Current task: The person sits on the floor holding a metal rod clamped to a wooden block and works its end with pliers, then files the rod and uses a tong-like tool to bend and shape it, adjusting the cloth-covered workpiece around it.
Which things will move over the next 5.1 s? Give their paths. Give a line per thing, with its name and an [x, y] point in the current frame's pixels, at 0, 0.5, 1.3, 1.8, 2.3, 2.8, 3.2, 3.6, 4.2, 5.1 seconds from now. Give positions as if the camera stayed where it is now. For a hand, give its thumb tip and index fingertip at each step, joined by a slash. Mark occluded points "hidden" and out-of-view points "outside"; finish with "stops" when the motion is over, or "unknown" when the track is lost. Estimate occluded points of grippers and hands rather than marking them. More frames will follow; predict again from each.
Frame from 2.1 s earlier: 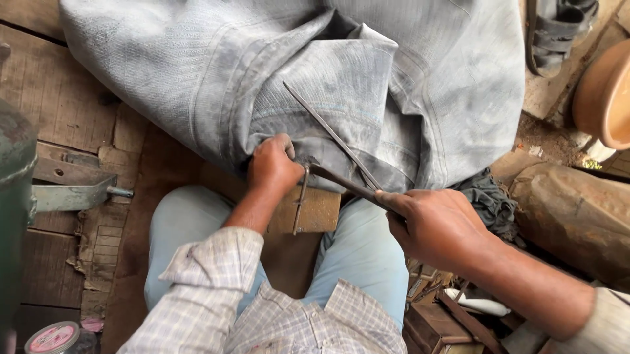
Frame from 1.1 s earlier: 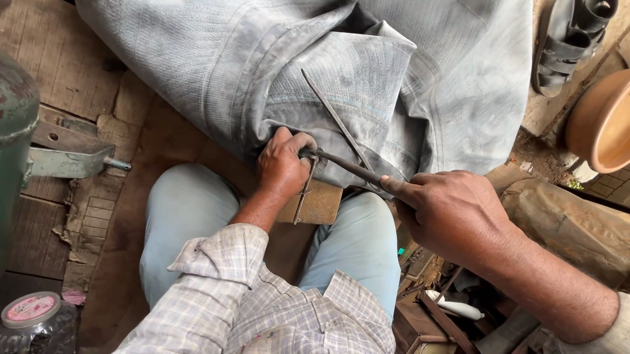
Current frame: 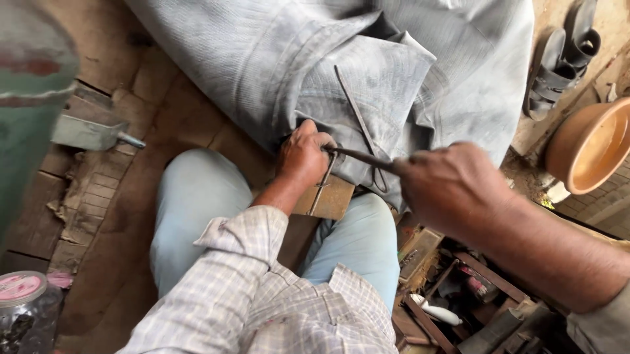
dark metal pry bar: [384, 165] [368, 163] [337, 158] [339, 172] [341, 185] [344, 199] [352, 193] [355, 186] [362, 189] [384, 215]
left hand: [322, 152]/[329, 151] [323, 157]/[332, 149] [339, 162]/[344, 129] [346, 124]/[361, 129] [367, 159]/[367, 146] [345, 181]/[347, 159] [351, 179]/[348, 159] [358, 165]/[343, 166] [360, 170]/[343, 175] [334, 150]/[324, 147]
right hand: [415, 185]/[409, 165] [399, 182]/[410, 171] [380, 179]/[398, 174] [380, 161]/[391, 159] [357, 163]/[368, 152] [310, 242]/[341, 213] [331, 236]/[343, 226] [344, 227]/[355, 226] [350, 253]/[367, 237] [401, 251]/[398, 231]

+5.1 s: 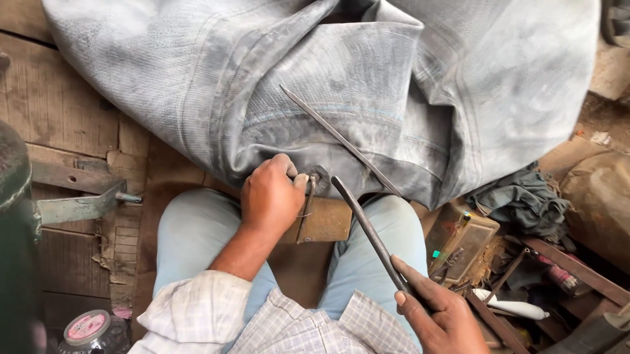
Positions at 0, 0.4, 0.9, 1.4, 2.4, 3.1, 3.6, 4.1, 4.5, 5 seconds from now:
dark metal pry bar: [376, 243] [370, 245] [360, 245] [361, 239] [364, 214] [368, 237] [365, 243] [355, 249] [365, 247] [364, 249]
right hand: [392, 291]/[396, 258] [395, 289]/[393, 262] [389, 293]/[386, 267] [392, 287]/[387, 257] [404, 267]/[384, 227] [395, 272]/[387, 251] [395, 275]/[385, 260] [379, 280]/[370, 267] [385, 295]/[381, 264] [387, 289]/[380, 256]

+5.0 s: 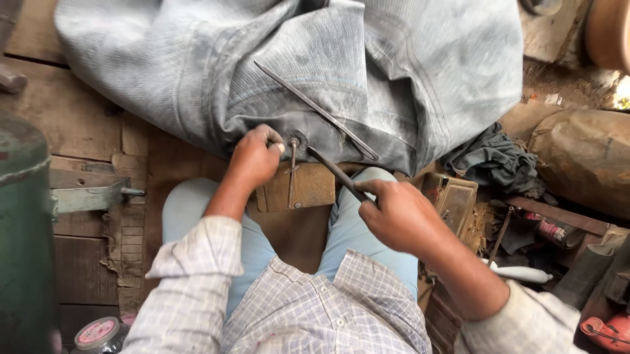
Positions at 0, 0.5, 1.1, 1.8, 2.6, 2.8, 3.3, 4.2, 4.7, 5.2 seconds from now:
dark metal pry bar: [344, 178] [339, 178] [342, 185] [355, 191] [349, 174] [350, 176] [350, 173] [357, 191] [352, 185] [347, 180]
left hand: [283, 148]/[276, 146] [290, 164]/[285, 163] [288, 144]/[283, 145] [291, 153]/[298, 140] [294, 154]/[296, 143] [292, 154]/[298, 143] [293, 153]/[299, 141] [287, 149]/[278, 128] [289, 150]/[281, 137] [289, 150]/[280, 130]
right hand: [368, 205]/[360, 187] [362, 202]/[354, 182] [360, 214]/[353, 190] [369, 213]/[370, 195] [370, 200]/[371, 181] [375, 206]/[374, 192] [374, 194]/[373, 180] [388, 218]/[387, 203] unknown

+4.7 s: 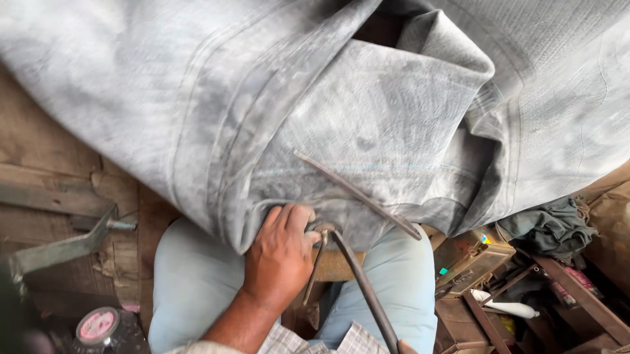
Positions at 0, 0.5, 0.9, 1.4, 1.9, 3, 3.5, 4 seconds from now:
dark metal pry bar: [389, 298] [387, 305] [385, 311] outside [385, 352] outside outside outside
long thin metal tool with loop handle: [358, 195] [358, 195] [358, 195] [351, 158] outside outside [252, 285] [229, 339]
left hand: [316, 233]/[308, 220] [317, 231]/[309, 211] [317, 232]/[308, 213] [400, 204]/[401, 200] outside outside outside/[220, 328] outside

